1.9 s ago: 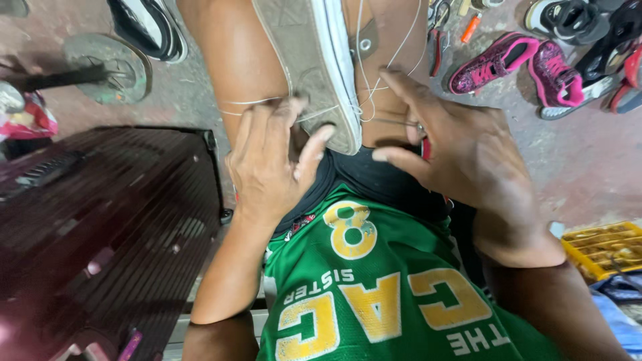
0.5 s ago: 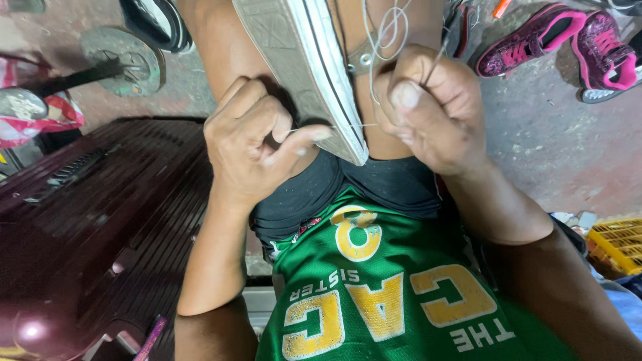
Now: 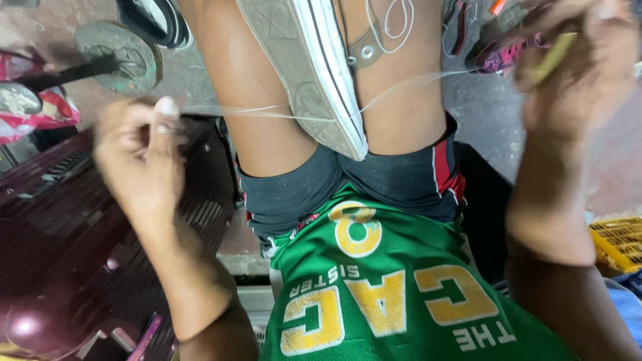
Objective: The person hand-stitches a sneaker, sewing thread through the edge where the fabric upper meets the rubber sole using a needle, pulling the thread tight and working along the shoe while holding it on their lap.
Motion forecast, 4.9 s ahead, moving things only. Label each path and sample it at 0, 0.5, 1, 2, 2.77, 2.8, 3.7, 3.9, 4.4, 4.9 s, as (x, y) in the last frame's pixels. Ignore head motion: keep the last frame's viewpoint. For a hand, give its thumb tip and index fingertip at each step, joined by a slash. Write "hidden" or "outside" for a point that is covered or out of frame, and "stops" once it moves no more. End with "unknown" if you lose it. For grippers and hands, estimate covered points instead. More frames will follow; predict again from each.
grey-brown sneaker with white rubber edge: (306, 65) (296, 46) (300, 45) (320, 40) (333, 60) (333, 60) (329, 49) (342, 38) (337, 35) (308, 44)
stitching awl with yellowish handle: (554, 58) (406, 126) (409, 131) (419, 81) (425, 74) (424, 74) (374, 94) (371, 83) (398, 68) (448, 83)
white sewing thread: (371, 102) (386, 25) (386, 28) (391, 18) (297, 120) (297, 120) (339, 110) (352, 103) (258, 101) (399, 79)
left hand: (169, 116)/(169, 125) (343, 121)/(305, 89) (340, 120)/(305, 86) (351, 110)/(317, 73) (217, 142)/(227, 153) (221, 133)/(231, 142) (328, 102)/(311, 88) (341, 96)/(320, 81) (364, 97)/(331, 76) (389, 120)/(350, 88)
right hand: (572, 30)/(532, 36) (378, 115)/(359, 96) (380, 118)/(358, 98) (380, 89)/(374, 81) (391, 86)/(393, 76) (390, 85)/(393, 76) (378, 99)/(394, 93) (378, 94)/(420, 83) (393, 83)/(441, 69) (438, 79)/(483, 82)

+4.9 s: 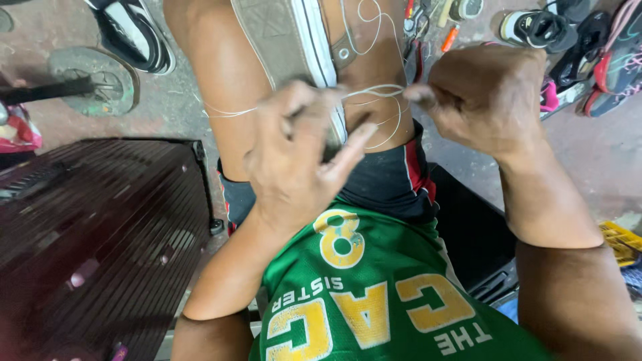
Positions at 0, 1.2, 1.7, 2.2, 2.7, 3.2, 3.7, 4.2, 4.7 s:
grey-brown sneaker with white rubber edge: (293, 55) (283, 48) (290, 56) (327, 31) (302, 45) (309, 59) (300, 64) (305, 69) (295, 66)
stitching awl with yellowish handle: (416, 93) (375, 112) (384, 109) (392, 107) (401, 104) (376, 111) (366, 113) (371, 114) (364, 105)
white sewing thread: (373, 91) (359, 105) (252, 106) (293, 84) (344, 102) (322, 111) (274, 113) (274, 107) (322, 104)
left hand: (368, 123)/(335, 88) (307, 90)/(299, 70) (359, 128)/(339, 53) (386, 106)/(383, 49) (333, 121)/(313, 63) (245, 125)/(265, 129) (197, 116)/(165, 160) (212, 111)/(175, 94) (301, 106)/(276, 135)
right hand: (407, 89)/(445, 92) (344, 150)/(352, 113) (369, 129)/(374, 112) outside (404, 106)/(401, 68) (327, 125)/(345, 77) (324, 123)/(336, 84) (332, 132)/(351, 81) (323, 139)/(338, 60)

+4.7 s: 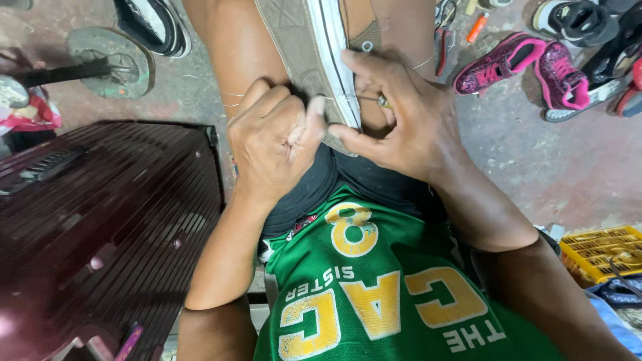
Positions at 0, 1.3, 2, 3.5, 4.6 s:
stitching awl with yellowish handle: (382, 101) (429, 87) (406, 127) (415, 77) (400, 71)
white sewing thread: (339, 98) (310, 112) (382, 58) (328, 99) (309, 99)
left hand: (317, 100)/(290, 128) (265, 111)/(247, 115) (344, 117)/(309, 75) (353, 110)/(317, 66) (252, 86)/(270, 91)
right hand: (338, 134)/(358, 54) (449, 46)/(422, 58) (374, 114)/(357, 94) (380, 86)/(372, 79) (372, 80)/(370, 73)

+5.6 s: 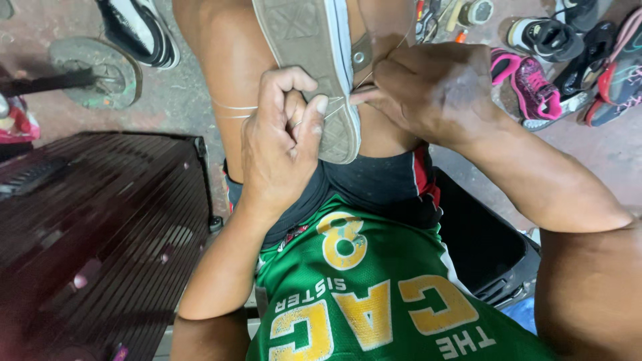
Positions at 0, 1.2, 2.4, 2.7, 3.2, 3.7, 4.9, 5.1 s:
grey-brown sneaker with white rubber edge: (311, 62) (300, 58) (302, 46) (303, 50) (314, 60) (318, 60) (294, 61) (293, 69)
stitching awl with yellowish handle: (365, 87) (371, 106) hidden hidden (388, 117) (380, 107) (365, 105) (380, 112)
white sewing thread: (333, 108) (350, 106) (381, 81) (373, 93) (326, 105) (333, 103) (297, 91) (304, 111)
left hand: (320, 103)/(306, 89) (338, 123)/(336, 118) (368, 139)/(318, 44) (366, 138)/(311, 45) (292, 127)/(288, 126) (273, 116)/(240, 134) (275, 81)/(262, 113) (263, 105)/(266, 122)
right hand: (355, 104)/(394, 86) (373, 120)/(405, 109) unknown

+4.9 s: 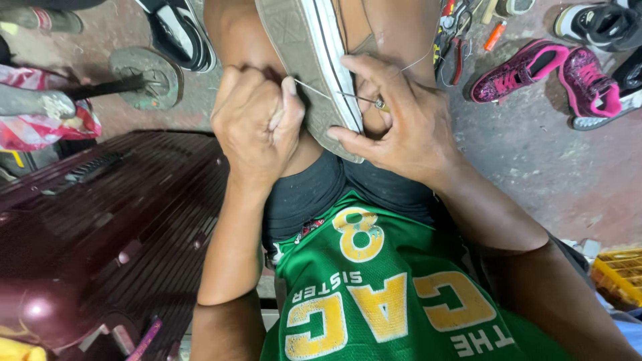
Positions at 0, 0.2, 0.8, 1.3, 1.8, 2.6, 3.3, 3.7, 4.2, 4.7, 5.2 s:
stitching awl with yellowish handle: (380, 103) (399, 110) (402, 75) (487, 87) (405, 134) (406, 107) (407, 83) (387, 78) (361, 87) (348, 88) (352, 91)
white sewing thread: (316, 90) (322, 110) (345, 119) (295, 101) (390, 78) (332, 99) (329, 103) (323, 99) (299, 105) (324, 105) (333, 104)
left hand: (293, 81)/(280, 112) (279, 105)/(283, 120) (330, 119)/(283, 135) (192, 92)/(160, 90) (352, 125)/(305, 94) (351, 109)/(312, 83) (353, 114)/(307, 88) (349, 109)/(303, 85) (253, 112)/(261, 122) (302, 98)/(305, 87) (322, 103)/(312, 92)
right hand: (333, 133)/(353, 56) (359, 144)/(376, 85) (391, 83)/(393, 99) (479, 61)/(468, 71) (372, 120)/(358, 101) (385, 101)/(358, 84) (381, 90)/(371, 81) (359, 88)/(367, 82) (358, 90)/(364, 84) (353, 93)/(361, 86) (359, 99)/(370, 85)

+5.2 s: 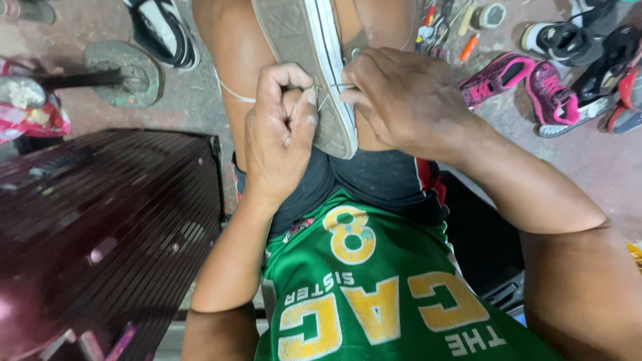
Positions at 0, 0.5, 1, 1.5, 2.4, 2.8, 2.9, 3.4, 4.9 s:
grey-brown sneaker with white rubber edge: (306, 62) (309, 57) (300, 45) (297, 46) (297, 48) (298, 50) (301, 49) (310, 50) (313, 64)
stitching awl with yellowish handle: (343, 85) (368, 76) (407, 87) (401, 93) (392, 103) hidden hidden hidden (378, 103)
white sewing thread: (323, 100) (324, 91) (363, 85) (352, 86) (359, 104) (377, 56) (389, 54) (237, 93) (296, 93)
left hand: (313, 97)/(304, 86) (344, 100)/(312, 77) (359, 103)/(327, 70) (347, 103)/(347, 90) (349, 113)/(338, 26) (366, 119)/(318, 26) (367, 119)/(317, 25) (340, 112)/(308, 41) (270, 109)/(238, 77)
right hand: (350, 94)/(360, 80) (350, 91)/(390, 74) (393, 80)/(434, 84) (367, 94)/(413, 90) (365, 120)/(372, 104) (565, 26)/(565, 24) (574, 36)/(573, 30) (385, 98)/(378, 68) (341, 131)/(359, 45)

